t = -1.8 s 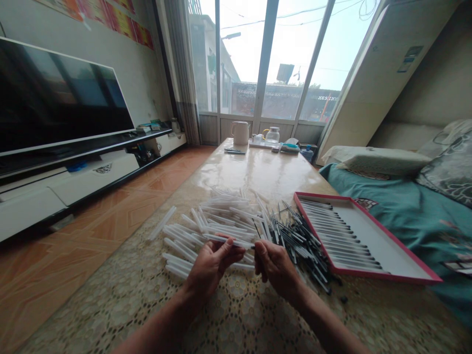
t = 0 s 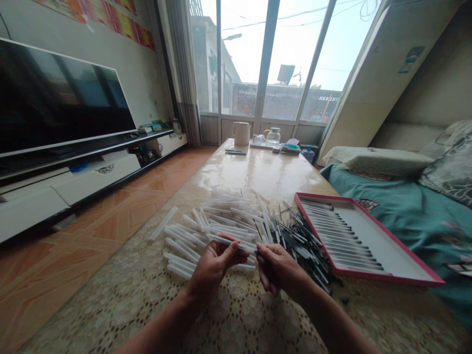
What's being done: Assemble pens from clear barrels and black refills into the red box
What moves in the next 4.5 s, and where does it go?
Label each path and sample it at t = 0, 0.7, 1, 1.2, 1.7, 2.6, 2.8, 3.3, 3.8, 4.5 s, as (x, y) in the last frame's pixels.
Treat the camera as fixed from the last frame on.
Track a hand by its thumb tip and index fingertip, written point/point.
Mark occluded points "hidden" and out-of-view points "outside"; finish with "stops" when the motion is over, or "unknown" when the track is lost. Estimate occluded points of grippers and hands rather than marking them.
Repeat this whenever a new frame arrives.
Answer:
clear pen with black tip: (233, 243) (251, 229) (257, 227) (253, 230) (262, 227) (259, 229) (259, 229) (258, 228) (258, 229) (244, 243)
left hand: (241, 244)/(237, 245) (229, 236)/(229, 233) (225, 246)/(231, 242) (230, 253)/(240, 241) (229, 251)/(234, 248) (217, 252)/(225, 247) (220, 248)/(226, 243) (228, 249)/(233, 247) (233, 252)/(235, 251) (224, 227)/(224, 231)
right hand: (256, 243)/(259, 265) (260, 243)/(257, 249) (265, 238)/(264, 245) (260, 243)/(259, 249) (265, 237)/(264, 238) (264, 239)/(262, 239) (264, 239)/(262, 239) (264, 240)/(262, 241) (263, 239)/(262, 240) (259, 256)/(254, 253)

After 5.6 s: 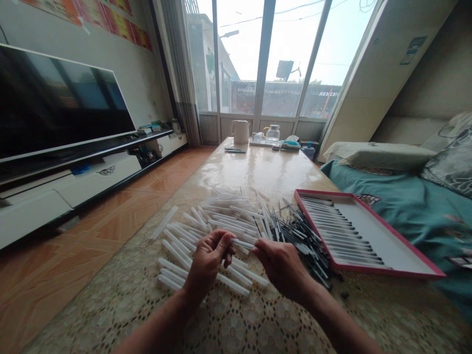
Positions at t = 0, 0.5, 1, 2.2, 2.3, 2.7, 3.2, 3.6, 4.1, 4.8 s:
clear pen with black tip: (245, 245) (261, 220) (319, 196) hidden hidden hidden hidden hidden hidden hidden
clear pen barrel: (249, 273) (249, 273) (249, 273) (249, 273) (242, 269) (241, 242) (223, 235) (218, 231) (217, 231) (230, 237)
black pen refill: hidden hidden hidden hidden hidden hidden hidden (283, 226) (260, 233) (247, 241)
left hand: (232, 236)/(235, 239) (229, 232)/(229, 221) (229, 232)/(232, 229) (229, 231)/(230, 231) (229, 233)/(231, 232) (245, 245)/(248, 244) (229, 234)/(227, 234) (225, 229)/(222, 232) (216, 228)/(216, 231) (234, 236)/(233, 236)
right hand: (255, 249)/(258, 259) (270, 230)/(268, 239) (329, 202)/(327, 200) (265, 286)/(262, 281) (268, 277)/(264, 277) (261, 253)/(263, 256) (282, 235)/(284, 234) (292, 233)/(291, 235) (278, 240)/(274, 239) (268, 249)/(260, 247)

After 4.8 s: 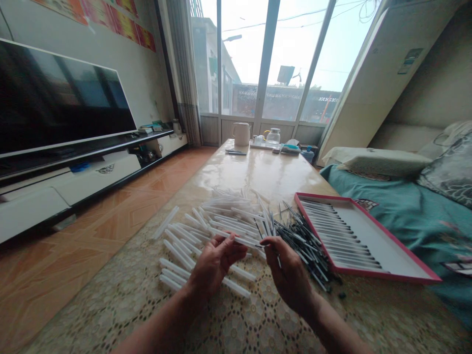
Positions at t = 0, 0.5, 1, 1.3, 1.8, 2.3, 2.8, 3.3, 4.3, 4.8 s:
clear pen barrel: (234, 238) (226, 232) (224, 231) (227, 233) (227, 234) (227, 233) (228, 234) (227, 236) (233, 238) (234, 239)
small black pen tip: hidden hidden hidden hidden hidden hidden (302, 275) (260, 234) (257, 243) (259, 243)
pile of black refills: (299, 242) (299, 242) (299, 242) (301, 247) (289, 231) (281, 222) stops
left hand: (236, 238)/(235, 237) (223, 234)/(224, 229) (223, 234)/(224, 231) (223, 236)/(224, 231) (225, 236)/(224, 233) (225, 236)/(224, 232) (225, 236)/(224, 232) (229, 237)/(226, 233) (235, 239)/(233, 237) (237, 240)/(235, 238)
right hand: (270, 250)/(262, 248) (303, 236)/(304, 236) (343, 304)/(345, 291) (313, 291)/(316, 263) (276, 258)/(286, 236) (262, 245)/(266, 223) (316, 296)/(305, 294) (260, 233)/(262, 240) (257, 249)/(257, 246) (258, 249)/(258, 247)

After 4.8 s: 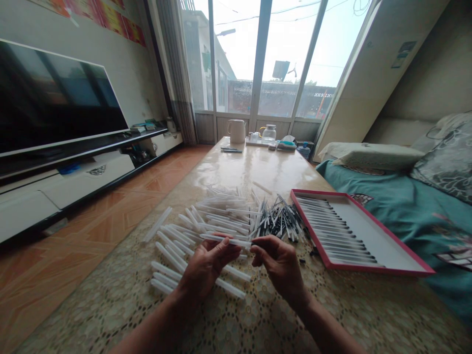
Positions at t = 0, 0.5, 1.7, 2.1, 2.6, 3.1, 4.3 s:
left hand: (231, 241)/(229, 238) (232, 242)/(231, 239) (232, 241)/(230, 238) (232, 242)/(230, 238) (234, 243)/(233, 241) (234, 244)/(232, 242) (236, 246)/(237, 244)
right hand: (252, 249)/(252, 246) (253, 247)/(254, 254) (254, 249)/(253, 248) (254, 249)/(252, 249) (255, 247)/(255, 263) (254, 248)/(256, 265) (255, 246)/(252, 253)

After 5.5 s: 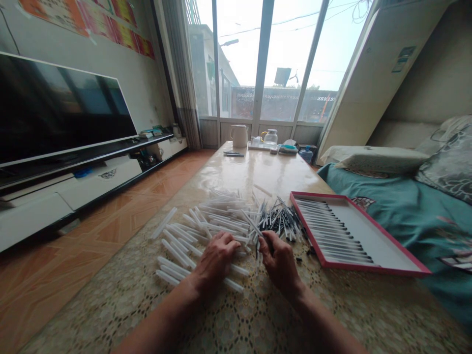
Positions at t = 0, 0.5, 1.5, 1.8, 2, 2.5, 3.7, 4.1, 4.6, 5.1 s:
clear pen barrel: (254, 226) (248, 231) (238, 246) (239, 248) (241, 249) (248, 254) (239, 247) stops
small clear pen cap: hidden (223, 228) (222, 240) (229, 246) hidden hidden hidden hidden hidden hidden
left hand: (233, 252)/(244, 250) (226, 232)/(228, 222) (226, 233)/(221, 239) (232, 242)/(228, 246) (233, 242)/(231, 245) (240, 251)/(237, 253) (230, 237)/(229, 246) (232, 237)/(231, 245) (227, 235)/(224, 242) (231, 238)/(231, 244)
right hand: (261, 238)/(257, 239) (259, 246)/(255, 246) (252, 254)/(252, 256) (252, 252)/(255, 257) (254, 252)/(258, 259) (259, 258)/(264, 269) (250, 252)/(256, 262) (247, 253)/(253, 267) (245, 253)/(249, 261) (246, 257)/(249, 263)

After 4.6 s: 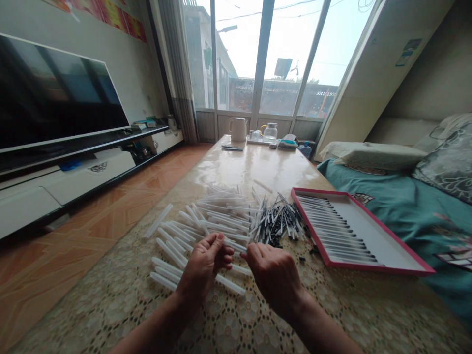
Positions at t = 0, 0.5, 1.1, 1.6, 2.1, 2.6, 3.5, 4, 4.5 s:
clear pen barrel: (237, 247) (241, 248) (241, 247) (243, 253) (289, 199) (322, 208) (302, 208) (249, 251) (250, 253)
left hand: (228, 235)/(225, 242) (232, 238)/(232, 244) (233, 237)/(234, 243) (234, 242)/(238, 247) (221, 229)/(222, 224) (223, 230)/(223, 226) (232, 241)/(236, 234) (244, 257)/(251, 254) (245, 257)/(250, 257)
right hand: (247, 253)/(251, 262) (248, 258)/(251, 264) (251, 254)/(251, 265) (248, 254)/(250, 276) (300, 211)/(292, 209) (333, 215)/(329, 217) (315, 215)/(309, 211) (268, 255)/(256, 248) (265, 256)/(256, 251)

